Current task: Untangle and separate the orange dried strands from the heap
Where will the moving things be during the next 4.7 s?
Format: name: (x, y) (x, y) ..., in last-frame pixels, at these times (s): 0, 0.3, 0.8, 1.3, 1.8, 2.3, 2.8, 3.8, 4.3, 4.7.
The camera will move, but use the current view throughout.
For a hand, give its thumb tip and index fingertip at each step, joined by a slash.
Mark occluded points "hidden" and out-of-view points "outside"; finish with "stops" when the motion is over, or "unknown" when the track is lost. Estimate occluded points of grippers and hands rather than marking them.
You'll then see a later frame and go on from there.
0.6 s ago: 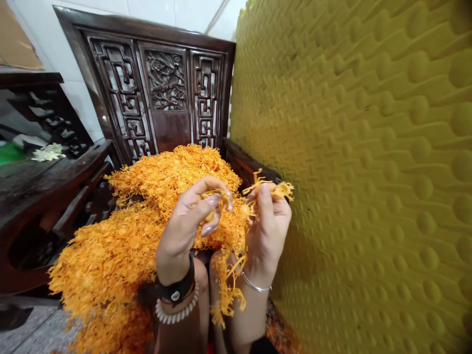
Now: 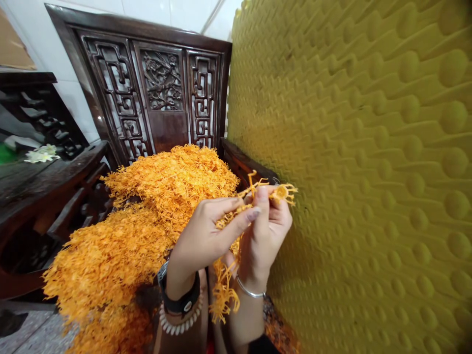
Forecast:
orange branching sprig: (240, 221) (235, 230) (223, 235) (222, 239) (226, 231) (241, 227) (230, 231) (294, 188) hidden hidden
orange branching sprig: hidden hidden hidden hidden hidden hidden hidden hidden (246, 208) (227, 189)
handful of orange sprig pieces: (209, 201) (209, 201) (209, 201) (199, 210) (211, 212) (70, 233) hidden hidden hidden hidden
left hand: (256, 219)/(244, 225) (222, 198)/(220, 228) (216, 190)/(229, 189) (225, 202)/(216, 221) (199, 174)/(201, 204) (50, 208)/(86, 217) (103, 234)/(110, 224) (237, 255)/(222, 194) (240, 180)/(239, 192) (217, 180)/(223, 183)
right hand: (260, 191)/(251, 198) (274, 191)/(263, 227) (221, 236)/(228, 256) (216, 232)/(233, 235) (258, 226)/(257, 243) (257, 188)/(250, 202) (245, 187)/(234, 187) (289, 183)/(289, 182) (372, 227)/(383, 201) (255, 192)/(243, 185)

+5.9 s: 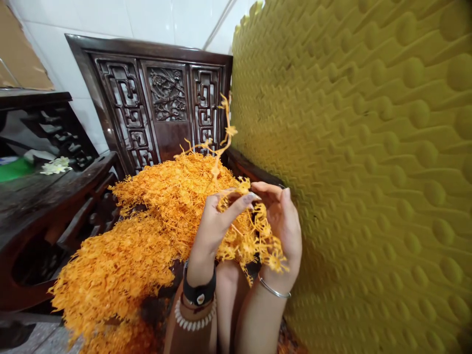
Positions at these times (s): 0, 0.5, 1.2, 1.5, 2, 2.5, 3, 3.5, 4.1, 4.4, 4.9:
orange branching sprig: (247, 211) (249, 177) (274, 191) (264, 184) (246, 194) (255, 186) (257, 199) (261, 189) (258, 195) (269, 188) (261, 189)
handful of orange sprig pieces: hidden hidden hidden hidden hidden hidden hidden (225, 207) (214, 207) (206, 198) hidden
right hand: (286, 188)/(261, 186) (234, 231)/(232, 201) (271, 195)/(271, 199) (262, 195)/(267, 181) (272, 242)/(271, 277) (233, 199)/(229, 200) (245, 202)/(242, 227) unknown

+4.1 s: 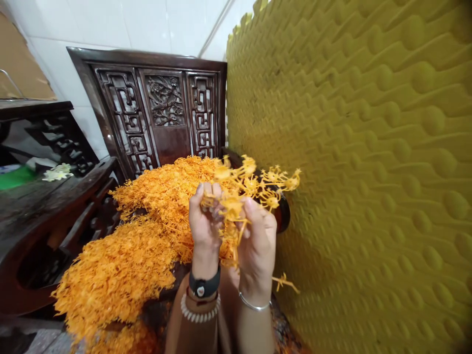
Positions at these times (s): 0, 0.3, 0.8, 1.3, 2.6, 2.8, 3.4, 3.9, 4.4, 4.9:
orange branching sprig: (251, 192) (260, 185) (253, 186) (280, 215) (263, 209) (258, 209) (239, 220) (277, 218) (278, 196) (251, 205)
handful of orange sprig pieces: (210, 205) (201, 196) hidden hidden (222, 206) (221, 225) (216, 228) (187, 216) (213, 208) (218, 221)
left hand: (203, 183)/(203, 204) (200, 187)/(199, 187) (236, 206)/(234, 218) (245, 224)/(237, 248) (234, 204)/(236, 208) (238, 218)/(234, 235) (238, 230)/(231, 239) (194, 202)/(208, 227) (221, 196)/(221, 189) (240, 207)/(233, 229)
right hand: (255, 196)/(252, 222) (250, 196)/(242, 214) (251, 198)/(247, 219) (299, 198)/(296, 234) (281, 195)/(270, 208) (274, 200)/(266, 212) (236, 208)/(249, 227) (287, 207)/(282, 234) (273, 206)/(265, 206) (249, 212)/(254, 235)

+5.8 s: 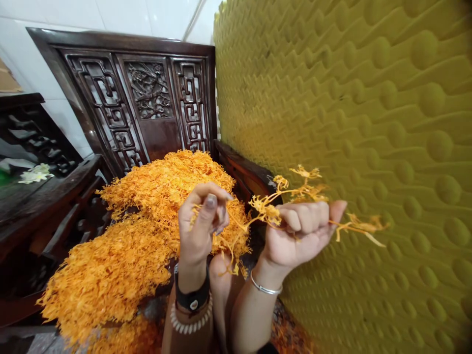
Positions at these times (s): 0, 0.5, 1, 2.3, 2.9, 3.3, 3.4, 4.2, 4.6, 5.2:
orange branching sprig: (284, 202) (284, 207) (314, 225) (280, 281) (251, 221) (226, 229) (224, 228) (235, 237) (233, 243) (218, 245)
handful of orange sprig pieces: (198, 213) (182, 208) (169, 203) (171, 198) (196, 223) (200, 219) (201, 219) (208, 213) (204, 223) (157, 200)
left hand: (212, 195)/(224, 198) (279, 236)/(263, 246) (162, 182)/(174, 184) (169, 180)/(178, 196) (234, 249)/(216, 223) (209, 196)/(208, 223) (209, 192)/(202, 219) (213, 188)/(233, 183) (247, 253)/(208, 235) (149, 180)/(164, 211)
right hand: (344, 205)/(319, 232) (348, 201)/(313, 235) (400, 238)/(365, 266) (471, 288)/(426, 339) (226, 203)/(244, 237) (230, 217)/(245, 237) (228, 212)/(243, 234) (224, 221)/(250, 244) (206, 249)/(236, 249) (248, 208)/(260, 234)

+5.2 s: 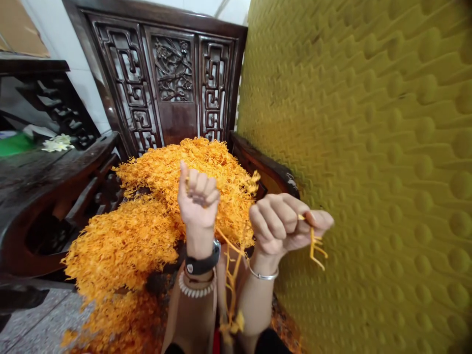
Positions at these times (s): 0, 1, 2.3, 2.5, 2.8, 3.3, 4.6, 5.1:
orange branching sprig: (251, 236) (256, 236) (269, 210) (273, 213) (304, 224) (274, 208) (284, 207) (289, 216)
handful of orange sprig pieces: (188, 184) (234, 205) (225, 193) (217, 197) (159, 191) (233, 199) (244, 206) (241, 206)
left hand: (185, 163)/(191, 196) (259, 206)/(248, 215) (244, 178)/(242, 203) (233, 178)/(230, 209) (147, 169)/(162, 170) (248, 190)/(247, 203) (272, 192)/(257, 210) (266, 194)/(257, 215)
right hand: (294, 203)/(293, 231) (385, 283)/(321, 267) (283, 173)/(275, 186) (287, 177)/(279, 205) (327, 185)/(311, 211) (268, 190)/(268, 212) (284, 193)/(261, 213) (295, 201)/(278, 177)

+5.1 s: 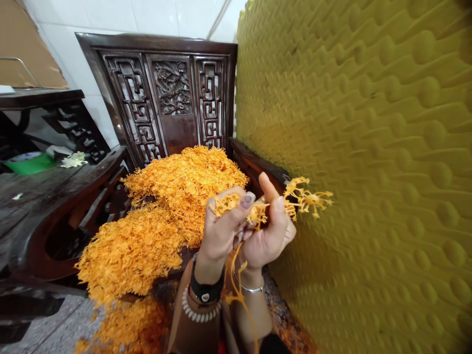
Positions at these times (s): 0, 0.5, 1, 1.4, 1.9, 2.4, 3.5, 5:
orange branching sprig: (269, 211) (259, 214) (254, 210) (253, 210) (282, 222) (272, 227) (266, 241) (261, 232)
handful of orange sprig pieces: (226, 205) (178, 231) (196, 193) (215, 200) (143, 224) hidden hidden hidden
left hand: (246, 192)/(243, 213) (215, 203)/(216, 221) (210, 179)/(220, 176) (248, 194)/(235, 208) (147, 208)/(157, 194) (128, 228)/(123, 215) (117, 222)/(113, 206) (203, 171)/(209, 182)
right hand: (276, 198)/(259, 177) (280, 180)/(258, 166) (258, 177)/(235, 175) (253, 177)/(234, 173) (317, 172)/(293, 176) (282, 177)/(253, 187) (243, 195)/(225, 202) (261, 203)/(274, 223)

